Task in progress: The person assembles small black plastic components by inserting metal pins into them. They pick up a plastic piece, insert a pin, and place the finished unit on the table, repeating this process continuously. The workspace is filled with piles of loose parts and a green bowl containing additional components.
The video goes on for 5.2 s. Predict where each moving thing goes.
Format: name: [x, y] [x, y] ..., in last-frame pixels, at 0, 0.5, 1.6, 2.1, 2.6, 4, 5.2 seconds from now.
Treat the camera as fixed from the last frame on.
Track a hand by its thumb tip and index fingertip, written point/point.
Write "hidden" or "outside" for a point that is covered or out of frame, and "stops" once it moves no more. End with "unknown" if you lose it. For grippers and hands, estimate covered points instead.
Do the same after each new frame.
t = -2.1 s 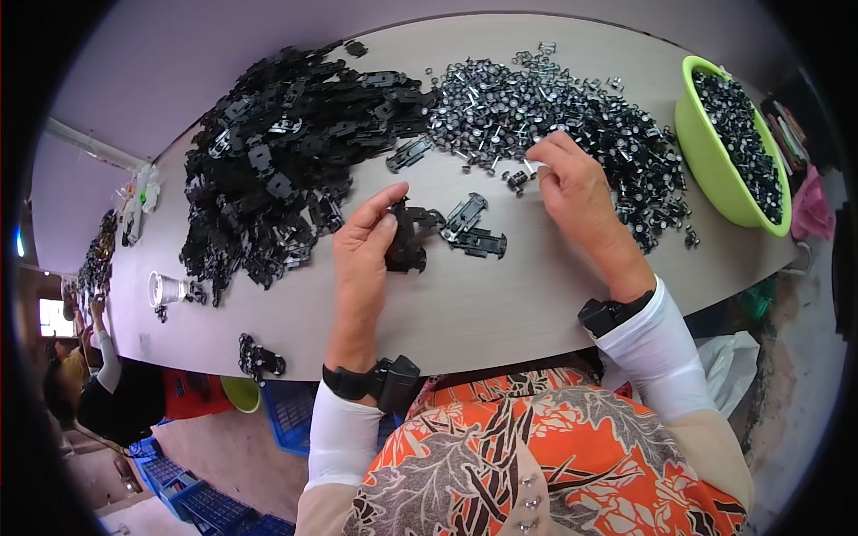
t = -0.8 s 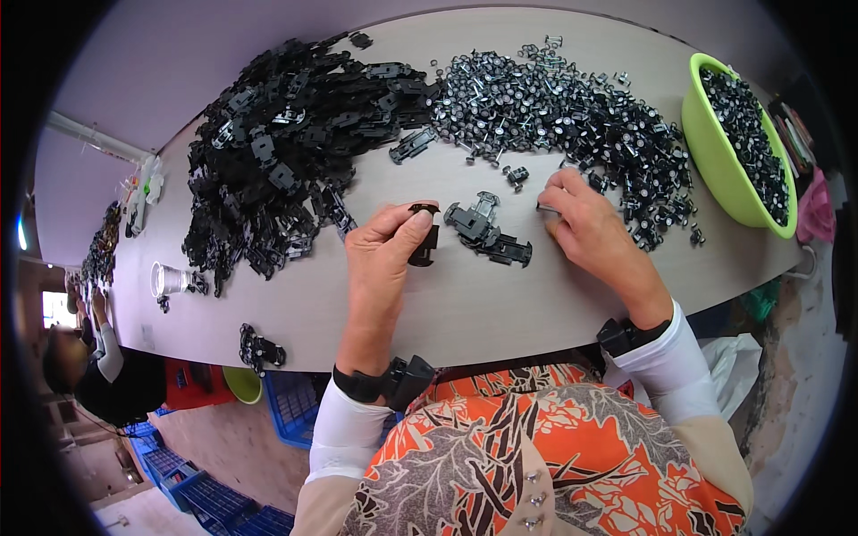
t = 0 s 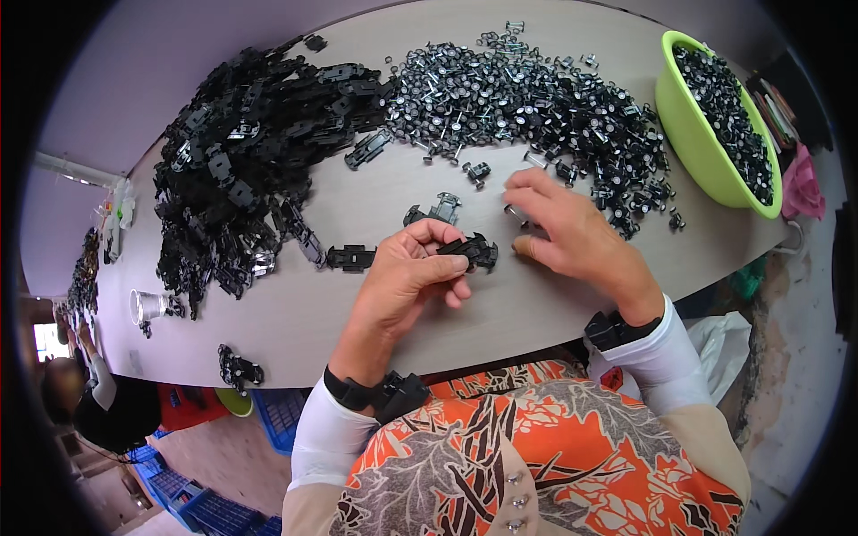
black toy car chassis: [459, 252] [474, 255] [456, 257] [481, 255] [477, 261] hidden hidden
black toy car chassis: [487, 256] [487, 256] [487, 256] [487, 256] [487, 256] [452, 203] [468, 253]
metal axle with wheels: [516, 216] [514, 234] hidden hidden hidden hidden hidden
metal axle with wheels: hidden hidden [534, 164] [534, 164] [534, 164] [494, 234] hidden
left hand: [463, 259]/[460, 241] [471, 256]/[468, 251] [454, 234]/[458, 236] [461, 231]/[493, 235] [468, 244]/[470, 263] [440, 212]/[443, 181] [474, 223]/[478, 242]
right hand: [526, 232]/[517, 208] [518, 245]/[507, 220] [562, 177]/[563, 174] [509, 257]/[503, 248] [500, 272]/[498, 273] [500, 245]/[494, 226] [483, 268]/[471, 236]

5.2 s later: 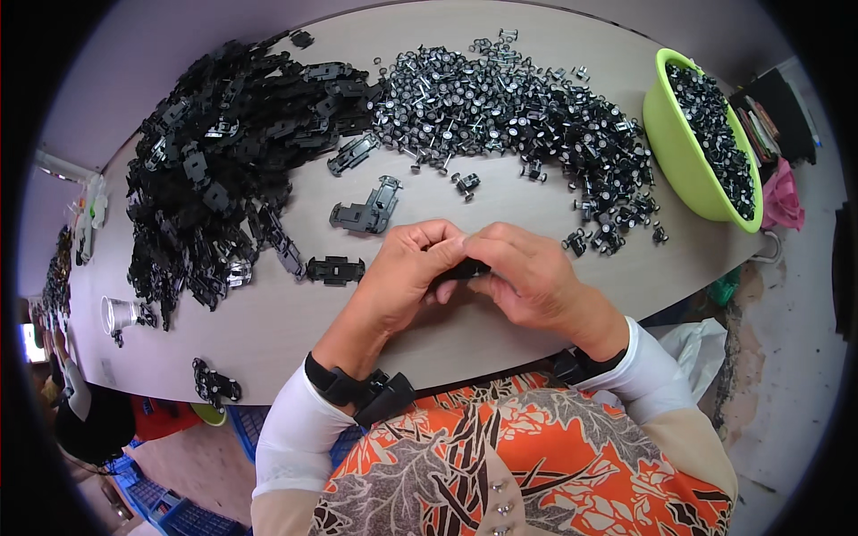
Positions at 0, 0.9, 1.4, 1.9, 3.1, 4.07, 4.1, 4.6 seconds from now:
black toy car chassis: [463, 269] [461, 258] [466, 276] [437, 307] hidden hidden hidden hidden
black toy car chassis: [355, 217] [355, 217] [355, 217] [355, 217] [388, 224] [429, 230] [435, 230] [448, 268]
metal axle with wheels: hidden hidden hidden hidden hidden [478, 220] [477, 223] [471, 261]
small black wheeled gearbox: [465, 185] [470, 255] [468, 273] hidden hidden hidden hidden hidden
left hand: [464, 236]/[467, 256] [447, 238]/[470, 248] [452, 259]/[453, 276] [449, 313]/[432, 314] [378, 235]/[377, 216] [451, 242]/[434, 212] [450, 239]/[434, 213] [448, 242]/[450, 255]
right hand: [472, 282]/[463, 251] [496, 264]/[484, 257] [482, 294]/[490, 287] [461, 319]/[450, 306] [483, 205]/[471, 199] [484, 232]/[475, 209] [486, 238]/[475, 211] [484, 267]/[453, 234]

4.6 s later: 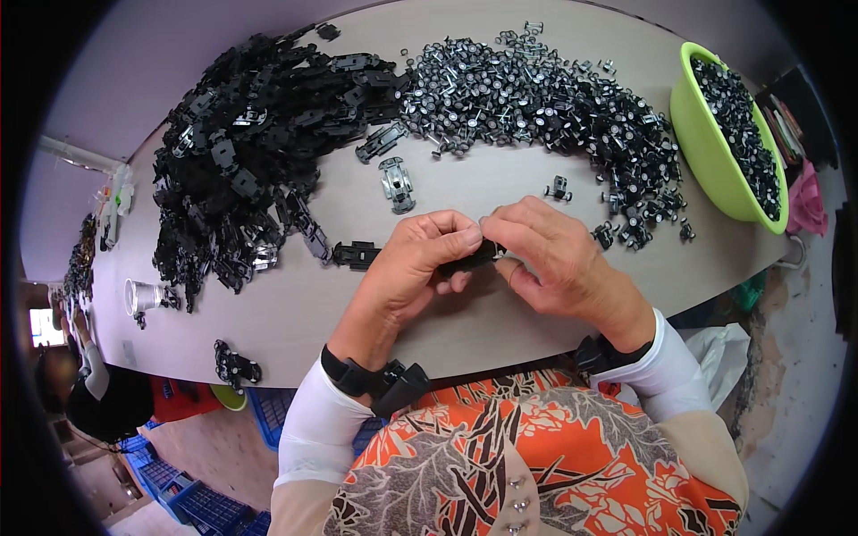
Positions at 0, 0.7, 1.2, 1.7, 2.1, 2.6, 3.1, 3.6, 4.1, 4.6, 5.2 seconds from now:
black toy car chassis: [472, 255] [486, 261] [486, 244] [486, 248] [486, 255] [405, 345] hidden hidden hidden hidden hidden
black toy car chassis: [395, 185] [395, 185] [395, 185] [395, 185] [395, 185] [395, 185] [395, 185] [435, 202] [404, 192] [420, 199] [435, 216]
metal axle with wheels: hidden hidden hidden hidden hidden hidden hidden hidden hidden [488, 209] [508, 229]
small black wheeled gearbox: [558, 190] [558, 190] [549, 206] [492, 243] [488, 251] hidden hidden hidden hidden hidden hidden
left hand: [473, 230]/[475, 244] [490, 250]/[489, 256] [470, 209]/[489, 228] [472, 224]/[490, 242] [476, 237]/[480, 260] [406, 348]/[373, 346] [346, 264]/[336, 265] [422, 219]/[438, 188] [404, 216]/[415, 179] [434, 209]/[433, 186] [431, 207]/[435, 185]
right hand: [509, 256]/[478, 221] [574, 193]/[558, 186] [564, 205]/[554, 199] [512, 258]/[502, 244] [502, 268]/[498, 261] [556, 274]/[545, 260] [551, 170]/[538, 161] [528, 189]/[510, 171] [475, 177]/[467, 167] [510, 221]/[507, 222] [511, 243]/[516, 227]

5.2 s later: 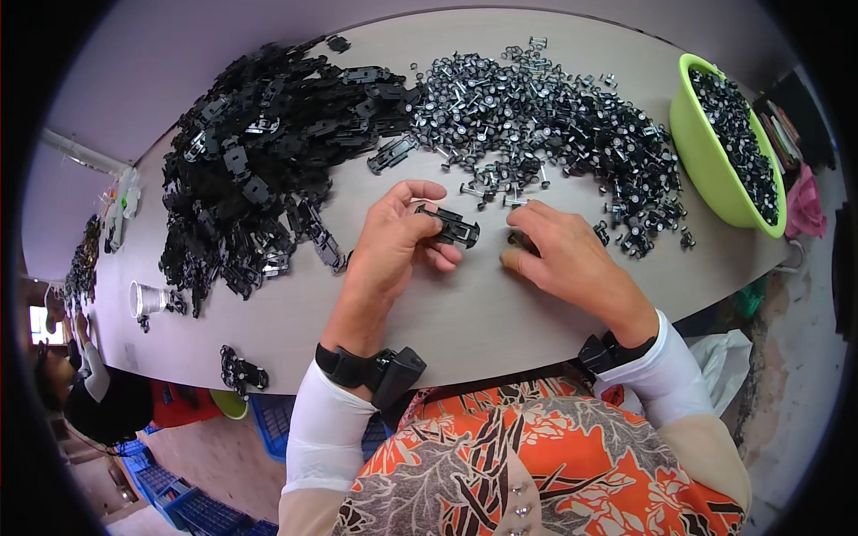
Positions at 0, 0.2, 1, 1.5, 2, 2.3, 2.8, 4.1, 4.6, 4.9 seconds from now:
black toy car chassis: [448, 225] [460, 232] [484, 241] [501, 254] [499, 271] [490, 255] [492, 260] [510, 344] [490, 254] [498, 269]
small black wheeled gearbox: hidden hidden hidden hidden hidden hidden [543, 248] hidden [573, 272] [566, 267]
left hand: [442, 217]/[445, 196] [462, 234]/[464, 213] [487, 233]/[486, 235] [496, 240]/[501, 245] [494, 245]/[494, 259] [492, 241]/[496, 241] [492, 240]/[495, 242] [517, 306]/[512, 319] [483, 233]/[486, 245] [488, 233]/[502, 254]
right hand: [518, 253]/[523, 238] [522, 263]/[524, 248] [504, 266]/[498, 225] [507, 272]/[511, 228] [501, 286]/[498, 254] [537, 177]/[535, 161] [554, 222]/[550, 216] [589, 264]/[588, 254] [587, 275]/[576, 263] [585, 276]/[576, 265]

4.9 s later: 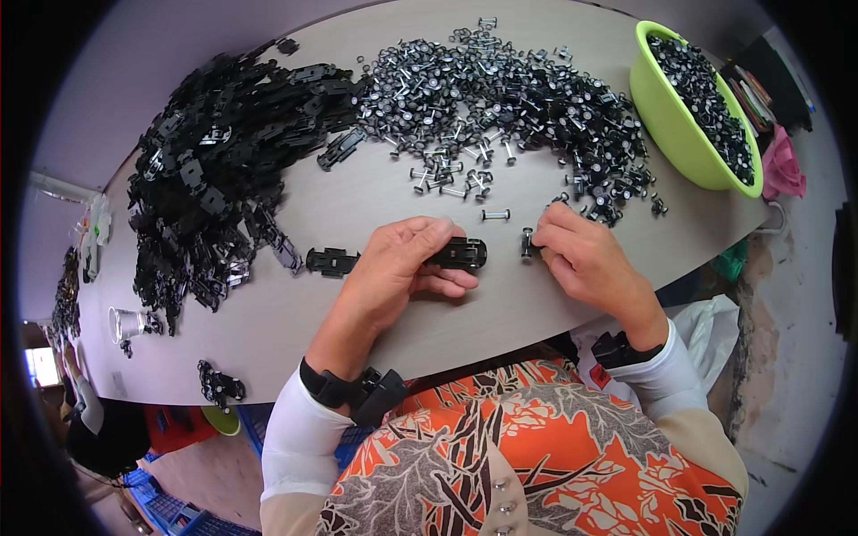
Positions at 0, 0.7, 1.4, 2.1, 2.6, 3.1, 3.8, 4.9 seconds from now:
black toy car chassis: [456, 253] [464, 253] [452, 277] [441, 286] [408, 297] [276, 395] hidden hidden
black toy car chassis: [332, 261] [332, 261] [332, 261] [332, 261] [332, 261] [332, 261] [332, 261] [420, 247]
metal axle with wheels: [496, 214] [496, 214] [496, 214] [496, 214] [496, 214] [496, 214] [496, 214] [487, 242]
small black wheeled gearbox: [530, 245] [471, 249] hidden hidden hidden hidden hidden hidden
left hand: [442, 217]/[461, 238] [446, 229]/[468, 249] [460, 269]/[436, 274] [420, 301]/[410, 282] [418, 319]/[413, 286] [290, 396]/[269, 391] [228, 403]/[218, 404] [422, 236]/[416, 234]
right hand: [551, 252]/[540, 242] [493, 266]/[484, 255] [481, 283]/[456, 254] [557, 253]/[554, 247] [557, 252]/[555, 247] [559, 249]/[558, 245] [544, 251]/[541, 247] [497, 248]/[495, 232]

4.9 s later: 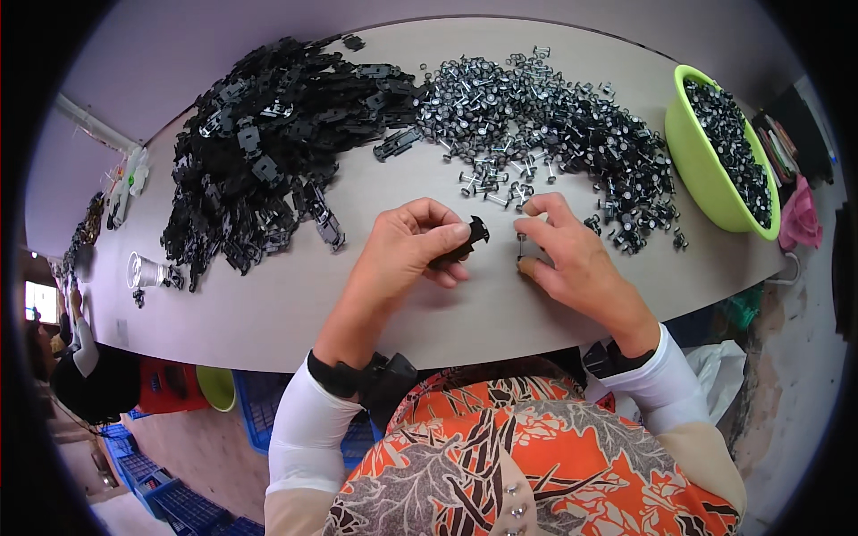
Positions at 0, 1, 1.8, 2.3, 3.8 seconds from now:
black toy car chassis: [460, 243] [474, 266] [493, 251] [508, 256] [513, 250]
metal axle with wheels: [520, 249] [497, 267] [518, 256] hidden hidden
left hand: [462, 233]/[457, 231] [490, 261]/[485, 248] [497, 230]/[499, 246] [510, 235]/[513, 248] [495, 230]/[508, 233]
right hand: [528, 257]/[528, 242] [505, 284]/[496, 251] [524, 274]/[521, 243] [522, 275]/[527, 240] [577, 244]/[570, 234]

